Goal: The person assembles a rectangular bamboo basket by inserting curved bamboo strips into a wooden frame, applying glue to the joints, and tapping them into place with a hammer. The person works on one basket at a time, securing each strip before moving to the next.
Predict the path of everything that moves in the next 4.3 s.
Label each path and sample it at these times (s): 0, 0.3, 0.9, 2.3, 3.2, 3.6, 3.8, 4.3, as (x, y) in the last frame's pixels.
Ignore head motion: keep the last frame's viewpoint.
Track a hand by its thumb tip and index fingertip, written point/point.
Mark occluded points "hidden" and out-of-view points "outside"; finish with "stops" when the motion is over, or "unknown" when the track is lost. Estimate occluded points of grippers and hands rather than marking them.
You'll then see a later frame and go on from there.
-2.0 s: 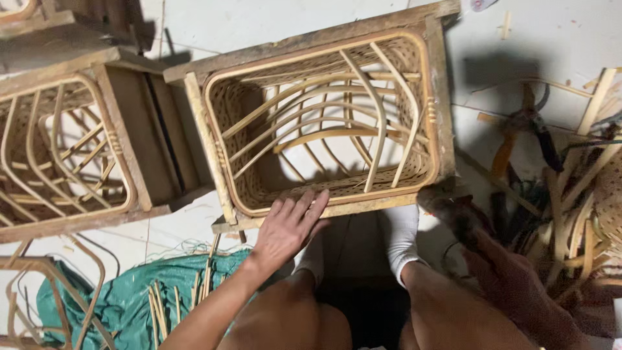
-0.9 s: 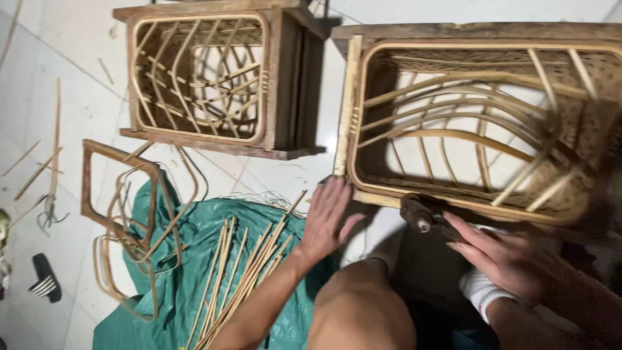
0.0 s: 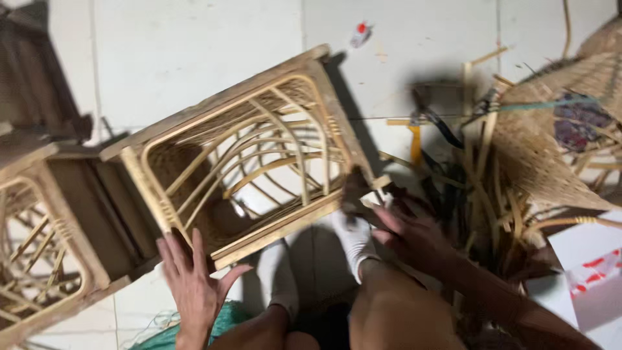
bamboo basket in wooden frame: (243, 163) (233, 163) (246, 158) (251, 154) (231, 166) (245, 155) (271, 149) (264, 147)
hammer: (374, 212) (398, 237) (389, 248) stops
bamboo strip: (407, 81) (407, 81) (402, 84) (248, 154) (253, 155) (244, 146) stops
bamboo strip: (400, 122) (400, 122) (400, 122) (400, 122) (400, 122) (394, 128) (365, 132) (269, 145)
left hand: (248, 268)/(192, 230) (259, 246)/(233, 218) (268, 244)/(250, 214) (260, 203)/(260, 193) (197, 153)/(202, 124) (243, 258)/(220, 224) (255, 252)/(235, 242) (256, 249)/(242, 228)
right hand: (379, 240)/(376, 212) (405, 264)/(406, 234) (396, 103)/(394, 98) (237, 111)/(230, 96) (254, 129)/(256, 114) (368, 116)/(373, 109) (315, 151)/(315, 144) (232, 83)/(231, 74)

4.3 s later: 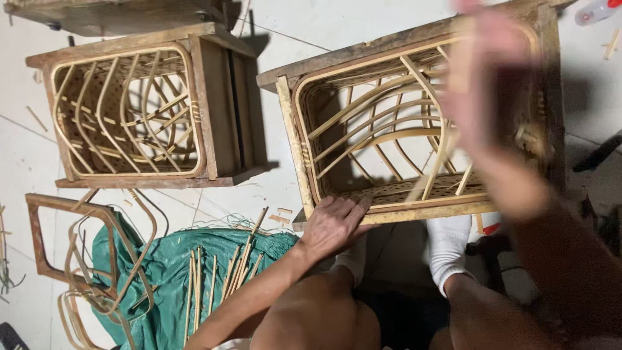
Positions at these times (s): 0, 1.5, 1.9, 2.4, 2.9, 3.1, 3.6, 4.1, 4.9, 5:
bamboo basket in wooden frame: (418, 119) (427, 117) (393, 128) (378, 104) (375, 108) (375, 111) (385, 112) (387, 106) (397, 117) (387, 108)
bamboo strip: (449, 126) (410, 132) (381, 151) (370, 126) stops
bamboo strip: hidden hidden hidden hidden hidden hidden hidden hidden (578, 167) (556, 151)
left hand: (371, 224)/(365, 198) (339, 67)/(378, 37) (328, 86)/(364, 63) (324, 225)/(321, 193) (316, 220)/(327, 198) (317, 218)/(326, 196) (323, 214)/(332, 194) (322, 216)/(328, 196) (336, 220)/(343, 204) (334, 217)/(341, 197)
right hand: (468, 40)/(466, 26) (393, 88)/(390, 67) (369, 110)/(363, 83) outside (589, 195)/(588, 195) (588, 255)/(592, 257) outside (532, 308)/(536, 305) outside outside

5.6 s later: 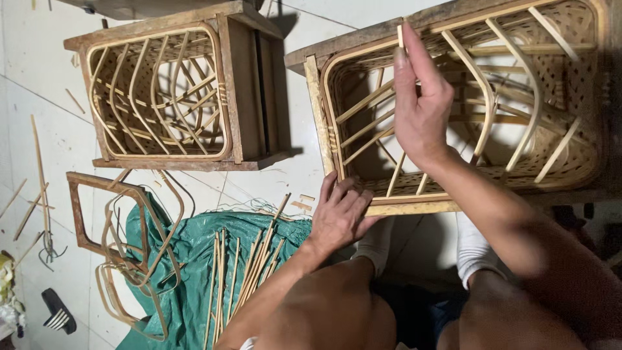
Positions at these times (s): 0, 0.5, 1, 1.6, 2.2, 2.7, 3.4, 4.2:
bamboo basket in wooden frame: (462, 102) (456, 97) (458, 90) (468, 106) (460, 112) (467, 117) (481, 98) (457, 108)
bamboo strip: (402, 117) (404, 118) (395, 116) (576, 292) (576, 292) (576, 292) hidden hidden
bamboo strip: hidden hidden hidden hidden hidden hidden outside (395, 117)
left hand: (378, 216)/(369, 193) (334, 164)/(323, 140) (346, 55)/(344, 31) (333, 60)/(331, 40) (328, 90)/(326, 47) (341, 90)/(331, 46) (380, 192)/(376, 164) (368, 225)/(360, 196)
right hand: (400, 64)/(408, 32) (397, 67)/(401, 33) (386, 48)/(388, 15) outside outside outside outside (392, 67)/(395, 34)

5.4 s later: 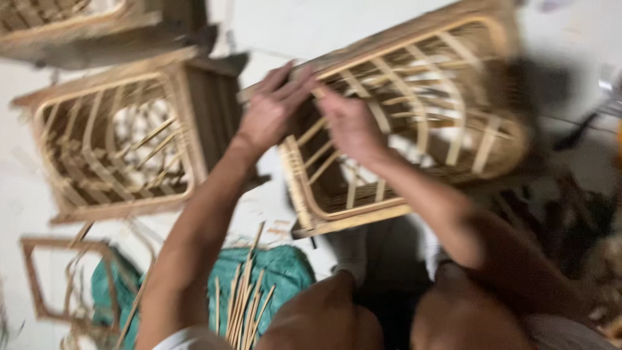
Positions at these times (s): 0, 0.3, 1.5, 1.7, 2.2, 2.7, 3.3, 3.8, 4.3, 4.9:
bamboo basket in wooden frame: (398, 122) (390, 129) (389, 119) (383, 124) (384, 124) (373, 124) (372, 116) (383, 123) (383, 125) (365, 128)
hammer: hidden hidden hidden (520, 230) (462, 218) (551, 199) (549, 157) (539, 27) (404, 35) (298, 68)
bamboo strip: (348, 156) (338, 158) (338, 138) stops
left hand: (287, 111)/(312, 79) (280, 104)/(308, 80) (330, 230)/(354, 211) (326, 223)/(351, 211) (325, 228)/(344, 211) (338, 224)/(347, 206) (344, 223)/(331, 199) (298, 197)/(280, 179) (296, 194)/(278, 173) (297, 193)/(255, 178)
right hand: (321, 105)/(310, 85) (315, 120)/(312, 95) (517, 266)/(528, 241) (513, 258)/(517, 230) (470, 239)/(466, 218) (558, 229)/(555, 212) (577, 180)/(571, 158) (559, 44)/(538, 48) (415, 43)/(418, 66) (297, 87)/(301, 85)

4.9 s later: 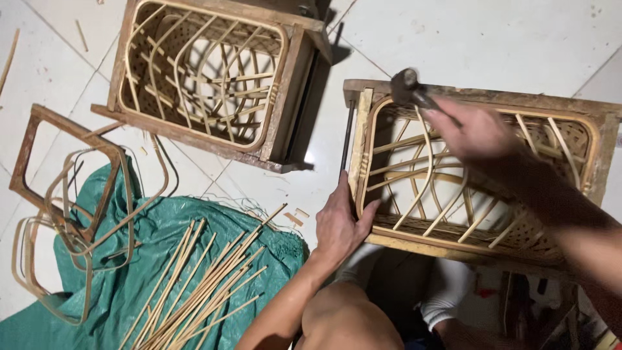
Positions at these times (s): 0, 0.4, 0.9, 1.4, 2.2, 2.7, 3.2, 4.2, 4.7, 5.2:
bamboo basket in wooden frame: (476, 180) (475, 179) (471, 141) (484, 161) (520, 128) (519, 116) (507, 121) (494, 137) (521, 138) (511, 141)
hammer: (423, 100) (428, 94) outside (621, 203) outside outside outside (484, 276) (492, 269) (569, 270)
left hand: (376, 205)/(339, 173) (367, 202)/(341, 169) (369, 95)/(362, 49) (404, 186)/(378, 141) (403, 177)/(392, 149) (403, 174)/(391, 147) (401, 176)/(387, 149) (357, 206)/(354, 185) (394, 224)/(437, 214) (414, 232)/(424, 209)
right hand: (438, 119)/(430, 116) (438, 114)/(432, 110) outside (605, 202)/(608, 209) outside outside outside/(605, 16) (511, 295)/(521, 265) (495, 292)/(501, 270) (568, 293)/(578, 272)

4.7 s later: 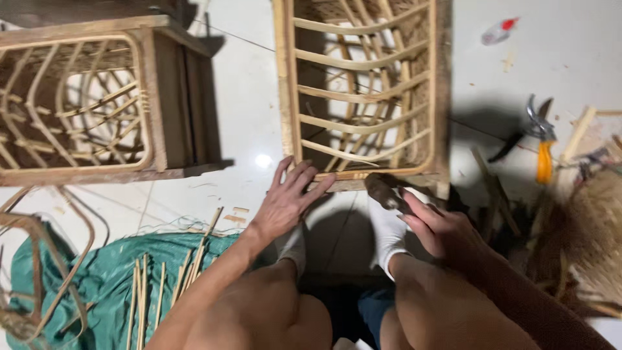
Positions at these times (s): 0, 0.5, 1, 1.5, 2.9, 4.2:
bamboo basket in wooden frame: (362, 83) (357, 88) (351, 85) (356, 91) (358, 73) (344, 75)
hammer: (403, 204) (465, 179) (341, 198) (387, 204) hidden hidden
glue bottle with red cap: (499, 31) (499, 31) (499, 31) (499, 31) (494, 26) outside
left hand: (306, 199)/(332, 175) (328, 199)/(325, 175) (256, 181)/(242, 162) (293, 191)/(277, 166) (332, 206)/(322, 170) (330, 208)/(313, 169)
right hand: (412, 223)/(410, 202) (469, 199)/(474, 178) (356, 215)/(346, 184) (393, 224)/(397, 199) (469, 27)/(482, 34) outside

